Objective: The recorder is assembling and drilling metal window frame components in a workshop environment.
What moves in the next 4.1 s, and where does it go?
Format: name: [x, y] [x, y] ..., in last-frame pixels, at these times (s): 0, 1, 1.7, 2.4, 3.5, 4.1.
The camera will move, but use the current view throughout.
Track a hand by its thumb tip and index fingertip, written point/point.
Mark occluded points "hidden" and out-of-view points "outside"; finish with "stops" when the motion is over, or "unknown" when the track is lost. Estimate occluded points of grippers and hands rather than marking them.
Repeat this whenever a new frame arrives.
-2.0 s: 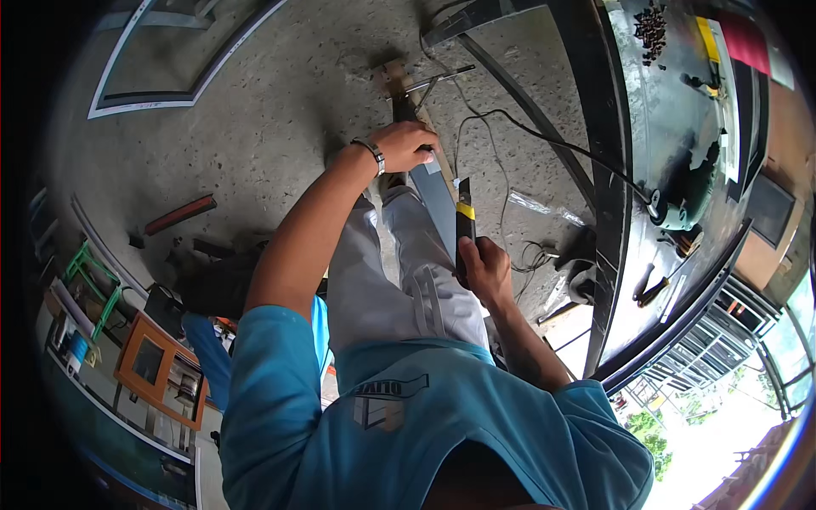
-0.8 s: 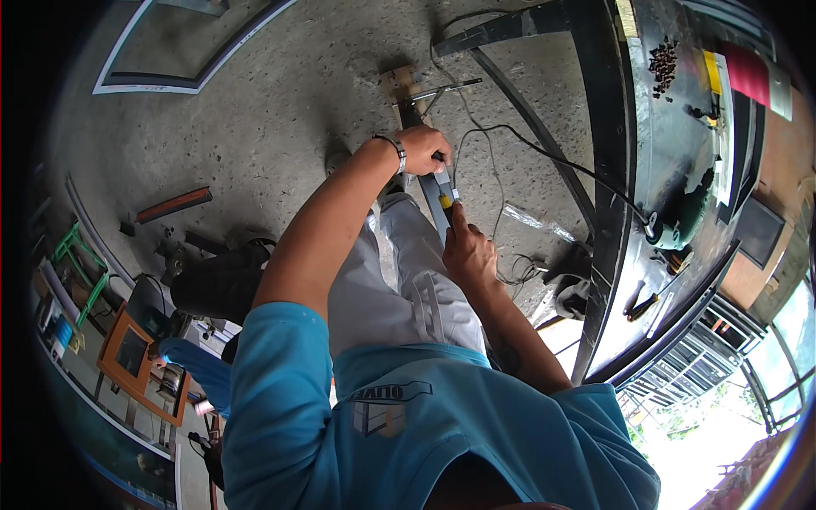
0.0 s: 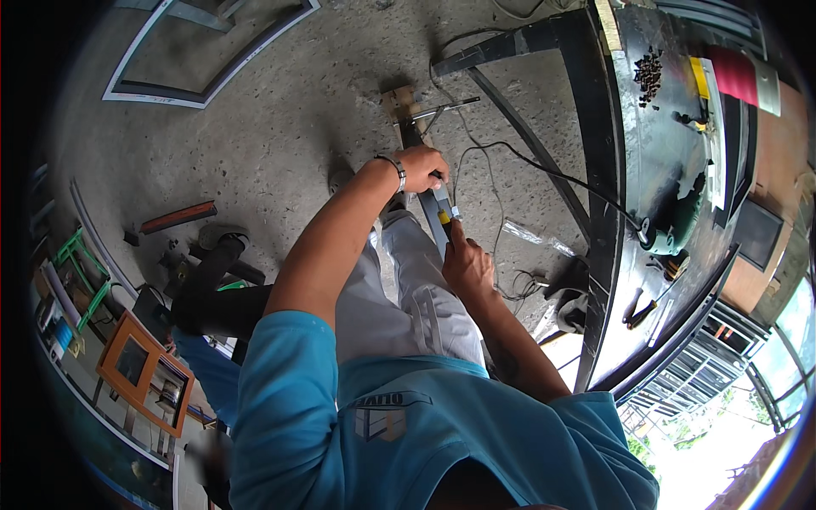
yellow and black utility knife: [446, 223] [463, 251] [455, 249] [467, 272] [661, 278] [649, 278]
silver folding window hinge: hidden hidden hidden hidden [689, 348] [668, 341]
dark grey metal window frame: [432, 204] [446, 220] [443, 230] [439, 234] [450, 255] [442, 266]
left hand: [436, 184]/[441, 180] [445, 206]/[452, 200] [446, 202]/[452, 201] [439, 202]/[444, 202] [490, 266]/[493, 243] [635, 280]/[630, 271]
right hand: [452, 248]/[457, 222] [467, 269]/[470, 243] [456, 267]/[463, 240] [467, 290]/[476, 265] [652, 292]/[663, 295] [675, 305]/[671, 308]

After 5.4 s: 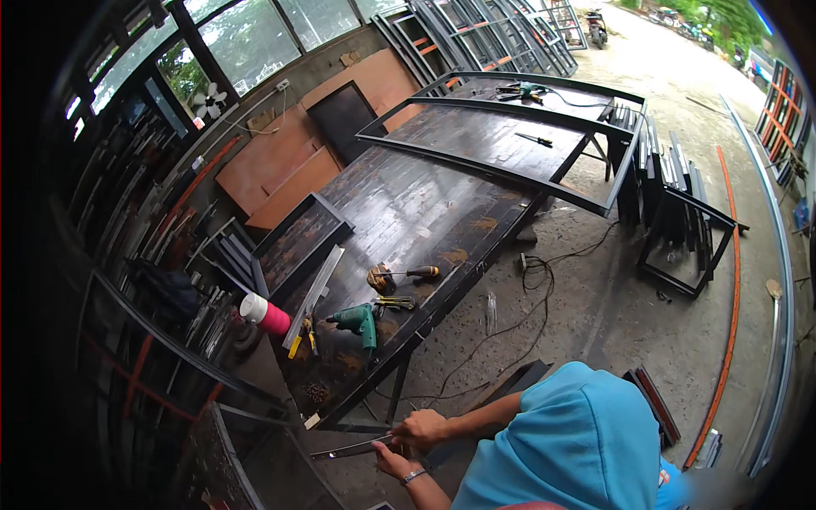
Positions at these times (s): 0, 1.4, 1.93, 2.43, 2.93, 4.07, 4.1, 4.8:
silver folding window hinge: [360, 448] outside outside [329, 495] [330, 507] [397, 429] stops
left hand: [371, 444]/[384, 437] outside/[415, 506] outside/[406, 502] outside outside [422, 450]/[423, 454] [422, 450]/[423, 454] [418, 443]/[418, 449]
right hand: [398, 441]/[395, 436] [409, 482]/[416, 473] [396, 477]/[399, 462] [322, 410]/[322, 388] [373, 474]/[373, 471] [440, 434]/[431, 428] stops

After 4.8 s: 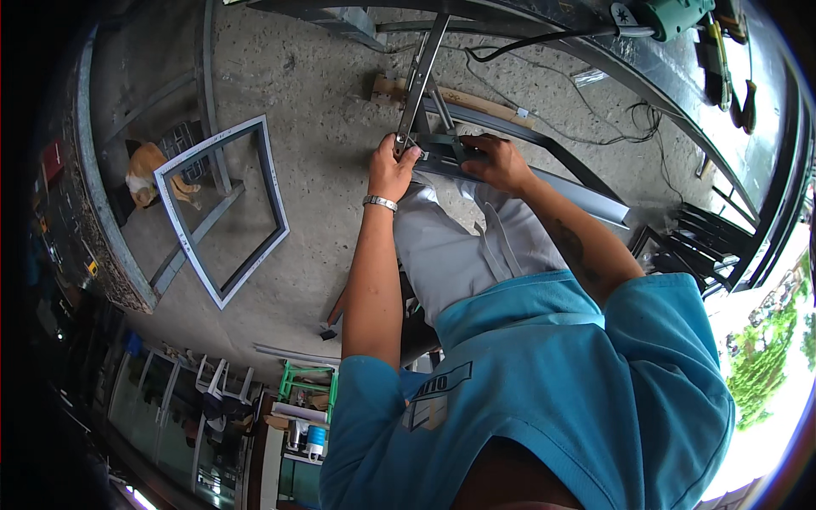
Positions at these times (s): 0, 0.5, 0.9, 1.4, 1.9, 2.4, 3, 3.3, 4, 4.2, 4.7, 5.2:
silver folding window hinge: [427, 111] [430, 112] [443, 117] [445, 114] [441, 114] [444, 113] [447, 108] [448, 107] [448, 109] [439, 113] [435, 113] [437, 106]
left hand: [421, 146]/[407, 147] [417, 149]/[403, 145] [422, 146]/[406, 131] [424, 145]/[407, 132] [423, 144]/[403, 129] [425, 143]/[408, 128] [423, 141]/[406, 128] [421, 140]/[406, 126] [417, 137]/[409, 131] [413, 140]/[403, 136] [416, 142]/[406, 144] [418, 139]/[405, 134]
right hand: [468, 168]/[464, 139] [478, 172]/[476, 148] [479, 168]/[479, 134] [482, 170]/[480, 137] [483, 168]/[480, 138] [494, 167]/[489, 139] [512, 170]/[512, 149] [515, 167]/[511, 147] [511, 171]/[513, 151] stops

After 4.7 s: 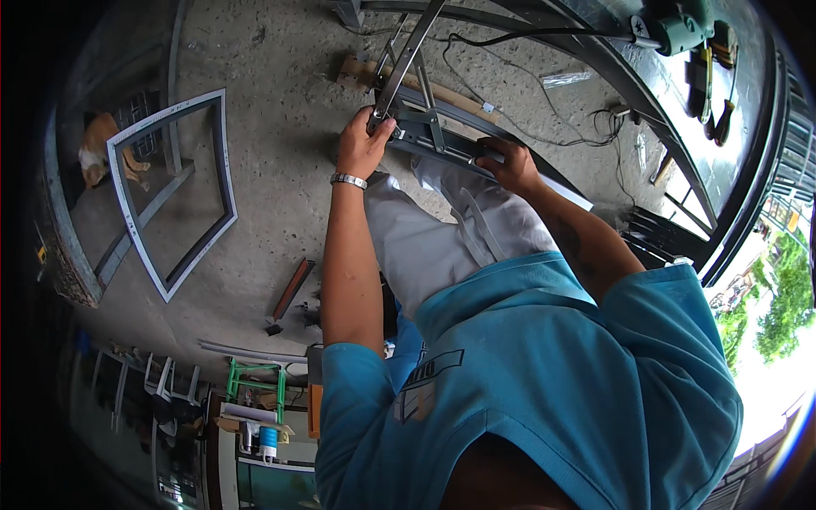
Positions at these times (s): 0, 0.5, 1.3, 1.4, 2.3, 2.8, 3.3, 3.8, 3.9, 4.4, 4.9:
green electric drill: [680, 25] [680, 25] outside outside [459, 207] [439, 192] [411, 209] [427, 201] [430, 198] [426, 200] [422, 201]
left hand: [396, 119]/[382, 121] [397, 116]/[382, 111] [402, 111]/[385, 103] [402, 111]/[387, 103] [394, 120]/[381, 110] [397, 113]/[385, 101] [395, 118]/[384, 109] [392, 117]/[380, 121] stops
right hand: [481, 162]/[482, 141] [483, 159]/[485, 137] [713, 7]/outside [718, 6]/outside [508, 235]/[472, 176] [491, 219]/[449, 157] [464, 229]/[413, 175] [469, 235]/[438, 185] [469, 234]/[442, 183] [464, 238]/[427, 180] [464, 239]/[425, 179]

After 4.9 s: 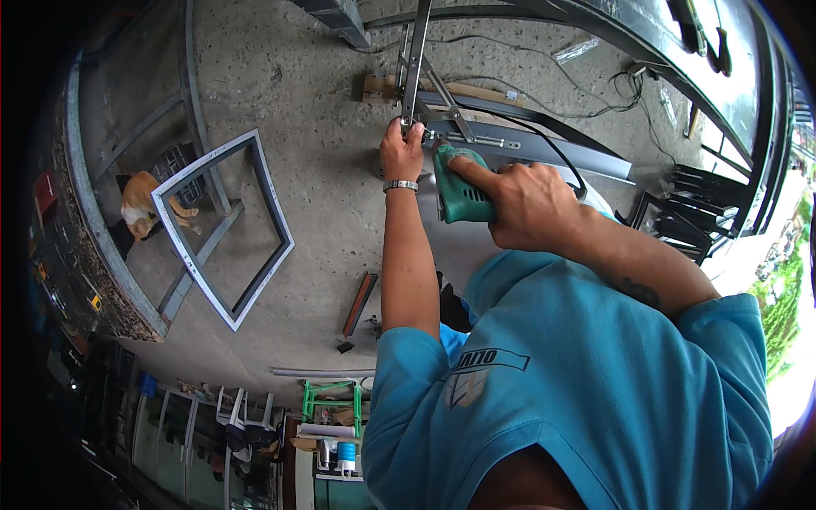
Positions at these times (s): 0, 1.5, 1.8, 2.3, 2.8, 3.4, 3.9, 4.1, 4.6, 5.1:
silver folding window hinge: [432, 93] [431, 87] [432, 85] [430, 85] [430, 82] [429, 76] [433, 71] [444, 70] [439, 72] [440, 92]
green electric drill: [463, 185] [461, 186] [461, 181] [466, 177] [468, 168] [470, 165] [471, 165] [481, 164] [515, 143] outside
left hand: [421, 122]/[408, 128] [417, 121]/[405, 128] [420, 121]/[408, 125] [421, 121]/[406, 120] [425, 115]/[412, 111] [426, 114]/[417, 114] [429, 112]/[418, 108] [438, 111]/[426, 106] [433, 111]/[419, 106] [429, 120]/[416, 122]
right hand: [509, 213]/[462, 165] [507, 215]/[462, 169] [508, 212]/[463, 160] [509, 203]/[463, 159] [507, 195]/[459, 147] [503, 191]/[455, 143] [507, 193]/[458, 144] [522, 195]/[473, 142] [563, 196]/[527, 114] outside

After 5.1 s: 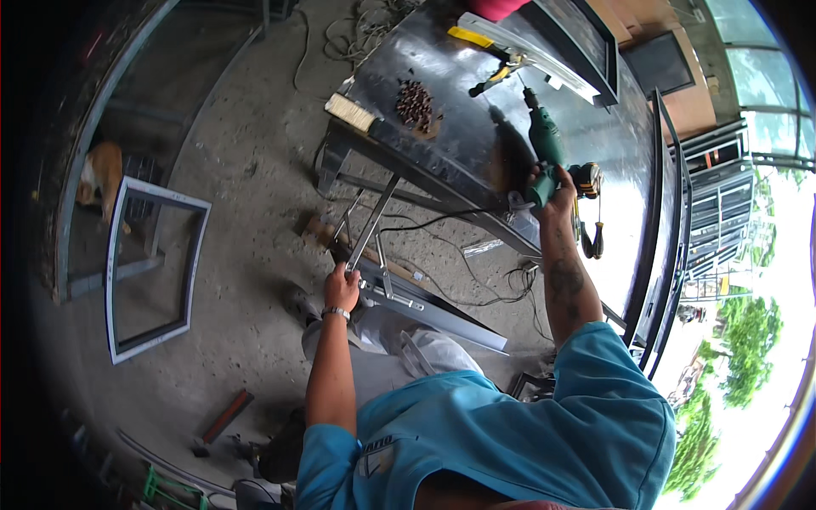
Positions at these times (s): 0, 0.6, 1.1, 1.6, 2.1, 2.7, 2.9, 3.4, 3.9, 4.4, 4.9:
silver folding window hinge: [374, 252] [339, 284] [262, 356] [260, 285] [281, 148] [324, 214] [320, 223] [303, 235] [289, 246] [286, 233] [293, 256]
black and yellow screwdriver: [598, 231] [598, 231] [598, 231] [598, 233] [555, 262] [356, 321] [352, 316] [359, 309] [335, 320] [358, 316] [341, 344]
left hand: [359, 271]/[348, 269] [320, 310]/[312, 313] [259, 384]/[270, 391] [321, 301]/[309, 296] [364, 277]/[352, 279] [322, 273]/[317, 256] [317, 282]/[315, 268] [304, 307]/[309, 286] [301, 309]/[305, 291] [280, 276]/[281, 271] [289, 280]/[287, 284]
right hand: [561, 166]/[545, 161] [440, 132]/[432, 123] [605, 185]/[605, 179] [595, 213]/[594, 210] [542, 246]/[538, 236] [350, 344]/[356, 324] [353, 341]/[354, 313] [348, 336]/[354, 315] [330, 329]/[340, 331] [334, 377]/[363, 318] [351, 380]/[351, 351]

